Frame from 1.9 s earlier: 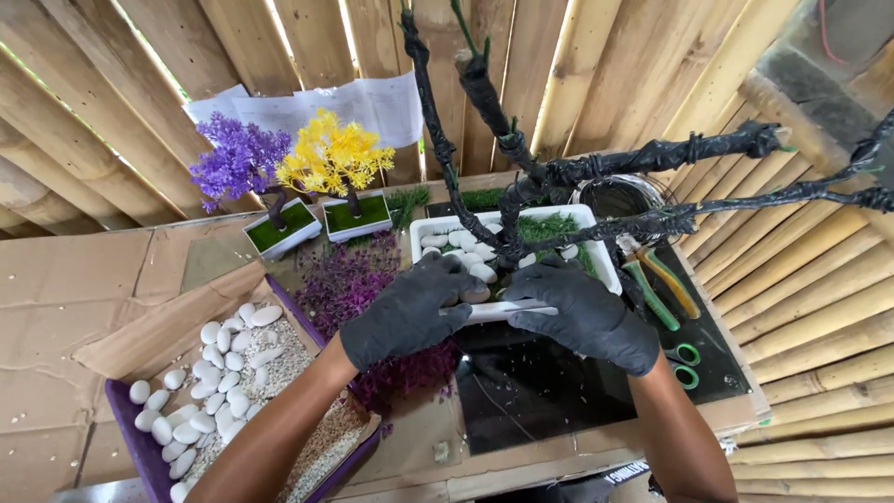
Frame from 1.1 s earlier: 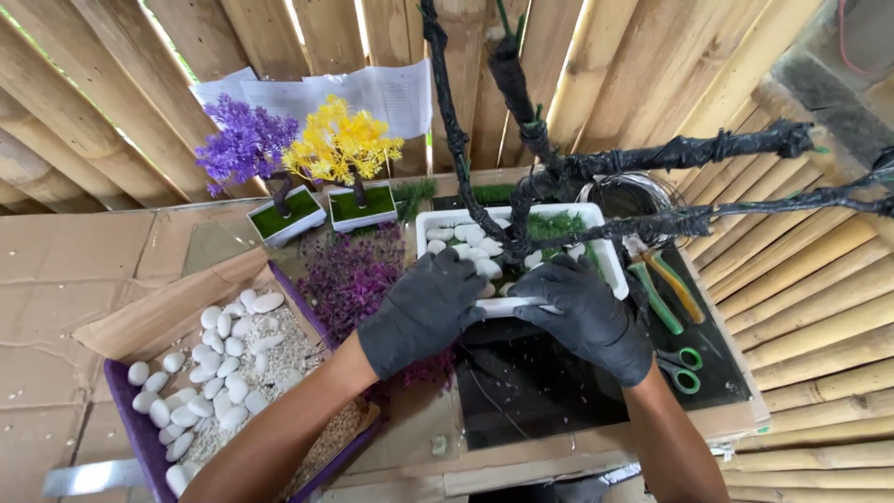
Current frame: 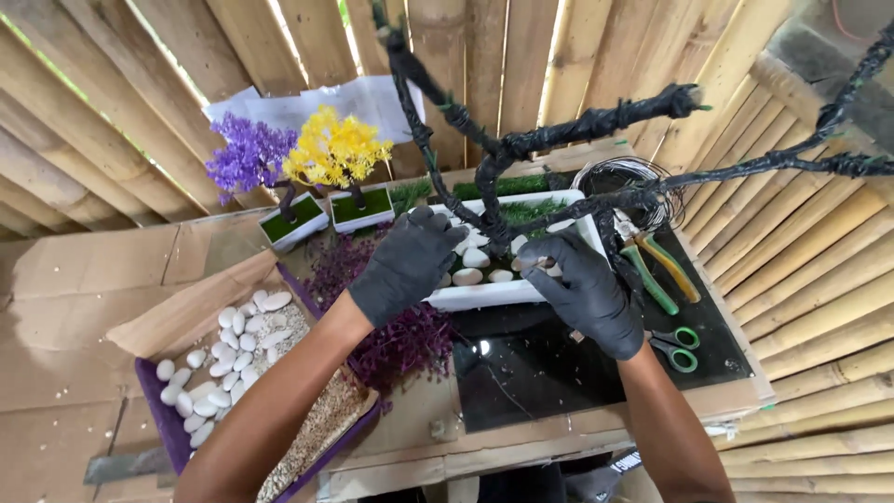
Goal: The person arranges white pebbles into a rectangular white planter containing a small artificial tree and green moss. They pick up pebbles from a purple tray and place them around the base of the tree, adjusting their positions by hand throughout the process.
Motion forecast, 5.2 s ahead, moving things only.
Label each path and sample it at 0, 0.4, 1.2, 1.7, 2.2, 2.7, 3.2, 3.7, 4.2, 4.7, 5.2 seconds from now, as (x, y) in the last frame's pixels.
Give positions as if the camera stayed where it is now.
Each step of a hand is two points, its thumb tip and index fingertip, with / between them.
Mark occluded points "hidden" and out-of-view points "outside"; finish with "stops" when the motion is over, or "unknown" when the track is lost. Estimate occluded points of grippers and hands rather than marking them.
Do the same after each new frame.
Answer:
left hand: (459, 254)/(460, 236) (456, 258)/(449, 240) (453, 256)/(453, 229) (258, 325)/(252, 297) (265, 344)/(239, 304) (266, 315)/(253, 288) (256, 314)/(245, 304) (246, 320)/(240, 316) (249, 326)/(248, 325) (256, 327)/(256, 321) (249, 315)/(243, 314)
right hand: (518, 272)/(517, 254) (515, 271)/(514, 254) (557, 228)/(562, 228) (557, 229)/(563, 239) (551, 233)/(555, 239) (546, 235)/(552, 238) (539, 230)/(543, 242) (539, 238)/(543, 243) (544, 239)/(537, 233) (545, 236)/(536, 230) (537, 236)/(534, 229)

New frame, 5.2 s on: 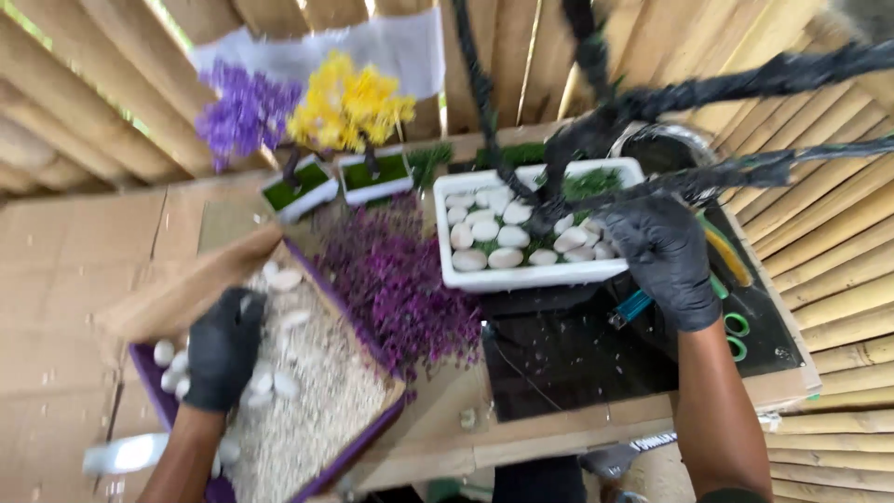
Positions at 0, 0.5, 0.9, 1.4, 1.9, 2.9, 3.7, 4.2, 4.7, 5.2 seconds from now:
handful of white pebbles: (249, 302) (200, 298) (390, 299) (472, 314) (464, 191) hidden hidden (489, 189) hidden hidden
left hand: (260, 300)/(253, 298) (185, 255)/(209, 258) (396, 262)/(413, 260) (471, 250)/(483, 268) (479, 170)/(475, 189) (514, 177)/(520, 177) (504, 175)/(513, 172) (512, 174)/(506, 160) (517, 206)/(505, 207) (491, 115)/(503, 131)
right hand: (601, 220)/(598, 211) (607, 209)/(605, 221) (612, 232)/(611, 224) (482, 302)/(493, 281) (618, 200)/(638, 203) (581, 201)/(593, 185) (557, 184)/(565, 178) (584, 165)/(589, 157) (576, 174)/(581, 161) (588, 179)/(590, 169)

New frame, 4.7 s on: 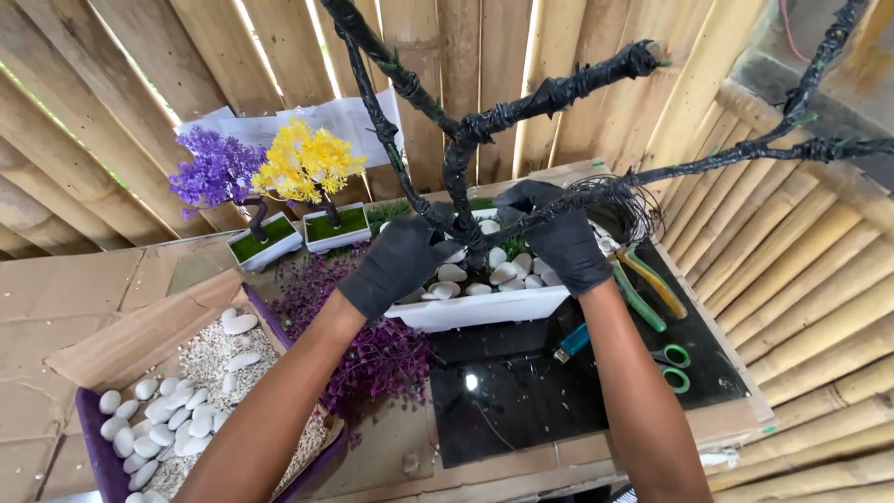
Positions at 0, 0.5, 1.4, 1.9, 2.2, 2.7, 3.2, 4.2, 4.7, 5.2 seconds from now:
white oval pebble: hidden hidden hidden (526, 192) (510, 204) (503, 219) (504, 229) hidden hidden hidden
left hand: (446, 243)/(438, 245) (420, 166)/(431, 179) (502, 140)/(527, 152) (520, 153)/(527, 141) (469, 203)/(478, 185) (471, 228)/(472, 209) (475, 239)/(473, 216) (471, 230)/(468, 220) (472, 229)/(468, 221) (476, 230)/(474, 216)
right hand: (494, 212)/(497, 200) (503, 216)/(504, 206) (503, 206)/(499, 174) (522, 192)/(531, 180) (502, 204)/(509, 195) (509, 221)/(511, 221) (508, 224)/(515, 210) (508, 222)/(519, 208) (504, 228)/(512, 206) (549, 242)/(559, 228)

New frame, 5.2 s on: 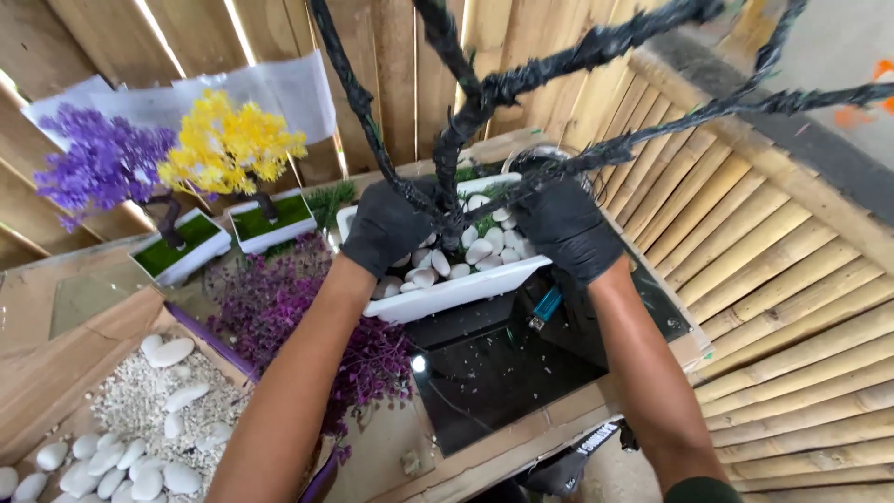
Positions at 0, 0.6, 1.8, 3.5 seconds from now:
left hand: (440, 210)/(436, 195) (442, 188)/(437, 177) (387, 206)/(393, 187) outside/(344, 478)
right hand: (511, 215)/(518, 199) (503, 227)/(508, 214) (500, 229)/(493, 220) (540, 233)/(547, 227)

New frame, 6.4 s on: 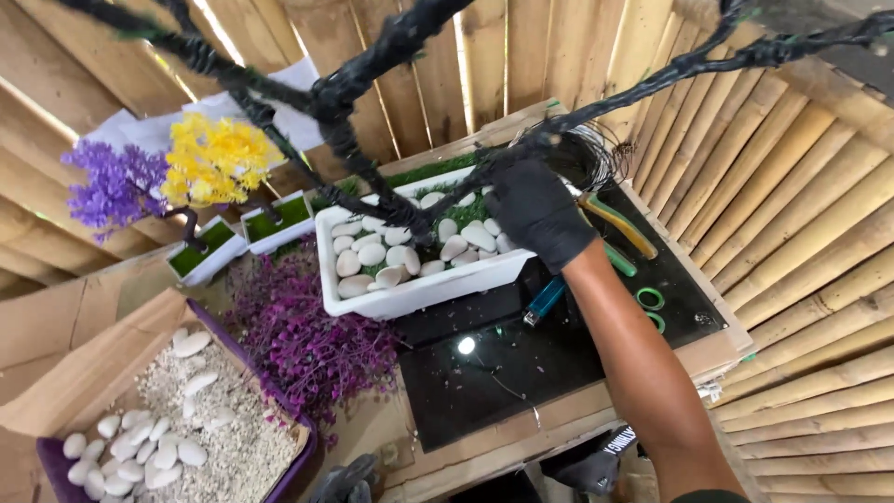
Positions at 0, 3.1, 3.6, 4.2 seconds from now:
left hand: (365, 486)/(370, 458) outside/(381, 501) (316, 487)/(333, 472) (314, 498)/(338, 484)
right hand: (486, 194)/(496, 190) (482, 179)/(460, 179) (479, 171)/(464, 174) (483, 185)/(479, 182)

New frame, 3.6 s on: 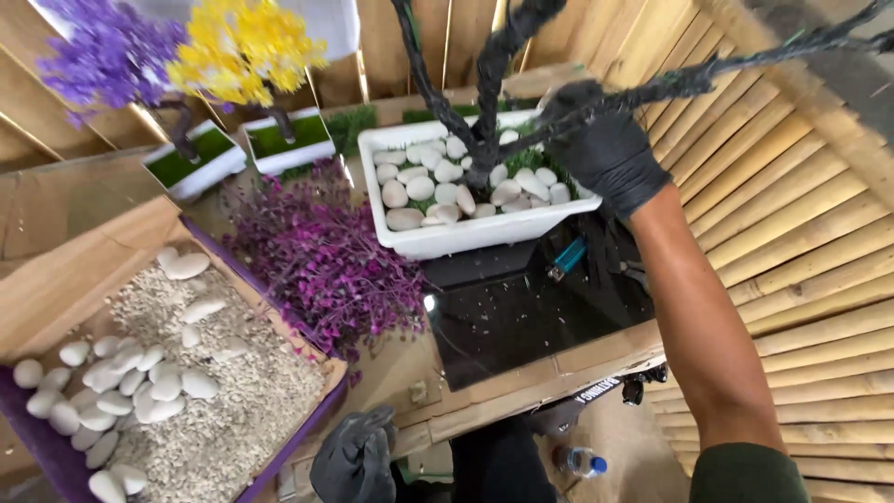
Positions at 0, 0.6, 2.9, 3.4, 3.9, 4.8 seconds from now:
left hand: (375, 424)/(387, 410) (364, 436)/(382, 423) (318, 499)/outside (179, 323)/(173, 282) (206, 268)/(193, 244) (143, 271)/(158, 253)
right hand: (558, 120)/(545, 120) (557, 136)/(557, 131) (482, 408)/(459, 379) (628, 370)/(614, 357) unknown

